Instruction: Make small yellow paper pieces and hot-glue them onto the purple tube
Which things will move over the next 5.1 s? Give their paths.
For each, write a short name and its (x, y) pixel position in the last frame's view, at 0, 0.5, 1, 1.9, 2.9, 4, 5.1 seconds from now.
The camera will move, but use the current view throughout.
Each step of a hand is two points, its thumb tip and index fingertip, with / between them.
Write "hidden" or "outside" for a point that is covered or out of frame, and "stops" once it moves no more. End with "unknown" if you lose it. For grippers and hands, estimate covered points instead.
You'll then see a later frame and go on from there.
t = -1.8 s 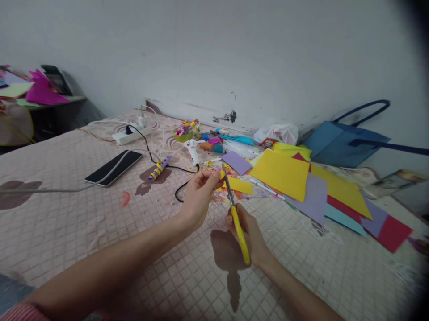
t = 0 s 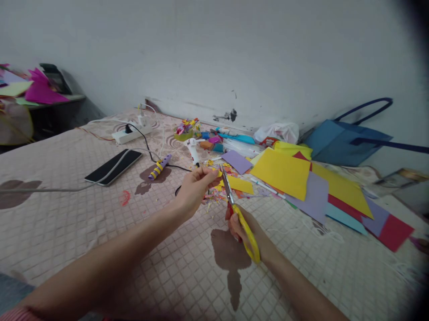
scissors with red and yellow handles: (233, 205) (236, 204) (234, 205) (233, 206) (233, 206) (234, 207) (260, 195)
small yellow paper piece: (220, 174) (222, 178) (220, 175) (219, 177) (218, 177) (219, 177) (234, 204)
left hand: (219, 171)/(215, 177) (222, 177)/(216, 180) (220, 175)/(215, 177) (220, 175)/(215, 177) (219, 174)/(214, 178) (220, 175)/(215, 178) (237, 200)/(231, 201)
right hand: (230, 213)/(227, 221) (231, 211)/(228, 218) (226, 214)/(229, 220) (225, 217)/(230, 221) (225, 216)/(228, 222) (226, 217)/(230, 222) (240, 205)/(242, 204)

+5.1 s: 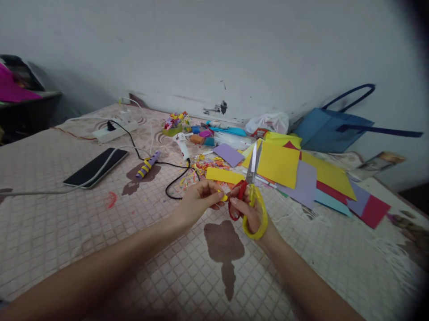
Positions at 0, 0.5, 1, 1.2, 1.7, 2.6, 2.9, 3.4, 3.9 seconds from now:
scissors with red and yellow handles: (250, 187) (249, 187) (248, 187) (249, 186) (248, 186) (246, 186) (243, 188) (231, 197) (228, 200)
small yellow paper piece: (225, 198) (224, 201) (225, 201) (225, 202) (226, 204) (224, 202) (224, 206) (215, 181) (209, 175)
left hand: (227, 193)/(222, 195) (228, 199)/(225, 197) (228, 196)/(225, 197) (229, 198)/(224, 199) (230, 201)/(224, 201) (227, 198)/(222, 199) (230, 204)/(222, 204) (216, 179)/(210, 182) (211, 176)/(206, 177)
right hand: (231, 198)/(233, 197) (229, 200)/(231, 200) (228, 202)/(232, 197) (229, 199)/(231, 198) (229, 200)/(231, 197) (228, 199)/(230, 199) (225, 202)/(232, 200) (223, 209)/(230, 212) (224, 213)/(233, 216)

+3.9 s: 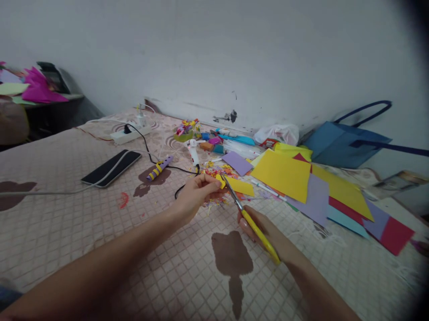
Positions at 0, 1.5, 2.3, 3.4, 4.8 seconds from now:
scissors with red and yellow handles: (242, 210) (262, 193) (280, 196) (285, 199) (285, 199)
small yellow paper piece: (221, 183) (230, 215) (226, 207) (231, 215) (230, 217)
left hand: (223, 184)/(218, 185) (237, 208)/(227, 212) (232, 202)/(225, 203) (236, 209)/(228, 209) (237, 212)/(228, 213)
right hand: (235, 223)/(243, 227) (256, 201)/(261, 195) (281, 193)/(283, 190) (235, 213)/(235, 219) (232, 218)/(235, 221)

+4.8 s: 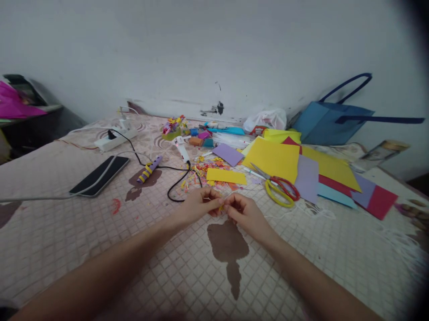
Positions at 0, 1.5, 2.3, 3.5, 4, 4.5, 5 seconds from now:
right hand: (224, 209)/(227, 211) (226, 208)/(227, 208) (224, 209)/(225, 211) (228, 198)/(228, 209) (228, 202)/(230, 210) stops

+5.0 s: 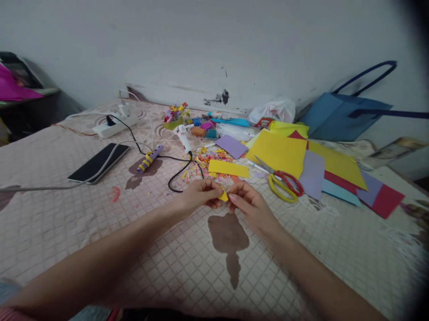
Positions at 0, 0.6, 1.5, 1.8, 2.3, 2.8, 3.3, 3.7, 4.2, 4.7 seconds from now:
small yellow paper piece: (224, 196) (224, 197) (217, 203) stops
left hand: (228, 191)/(222, 195) (228, 193)/(222, 197) (221, 206)/(220, 207) (222, 209)/(220, 207) (221, 210)/(220, 205) (222, 210)/(220, 204) stops
right hand: (230, 196)/(230, 195) (229, 201)/(229, 195) (221, 205)/(222, 207) (221, 204)/(221, 205) stops

